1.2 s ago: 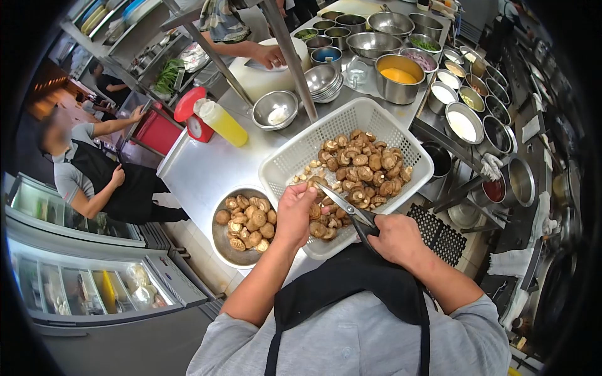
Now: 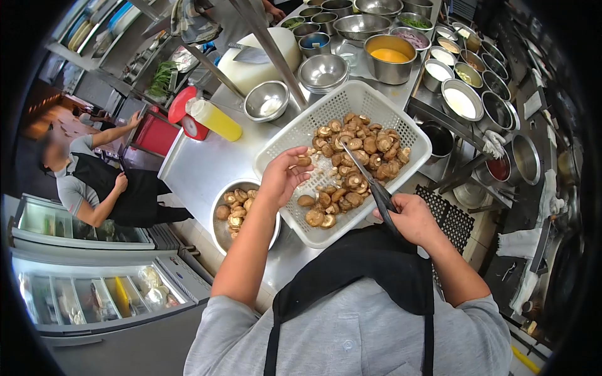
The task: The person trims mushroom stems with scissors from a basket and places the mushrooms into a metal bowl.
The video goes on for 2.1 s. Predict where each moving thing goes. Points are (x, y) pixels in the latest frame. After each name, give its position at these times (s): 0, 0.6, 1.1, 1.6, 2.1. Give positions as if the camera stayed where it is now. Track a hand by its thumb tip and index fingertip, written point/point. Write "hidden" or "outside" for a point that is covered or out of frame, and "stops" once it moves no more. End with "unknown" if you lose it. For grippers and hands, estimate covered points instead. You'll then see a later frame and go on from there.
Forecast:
black-handled kitchen scissors: (373, 186) (352, 196) (369, 194) (379, 187) (372, 187)
brown shiitake mushroom: (303, 162) (308, 171) (291, 178) (304, 173) hidden
left hand: (302, 165)/(306, 149) (312, 182)/(296, 149) (297, 185)/(298, 174) (300, 183)/(305, 164) (306, 187)/(313, 172)
right hand: (375, 213)/(391, 217) (368, 222)/(382, 211) (375, 220)/(392, 219) (382, 214)/(399, 218) (377, 214)/(394, 217)

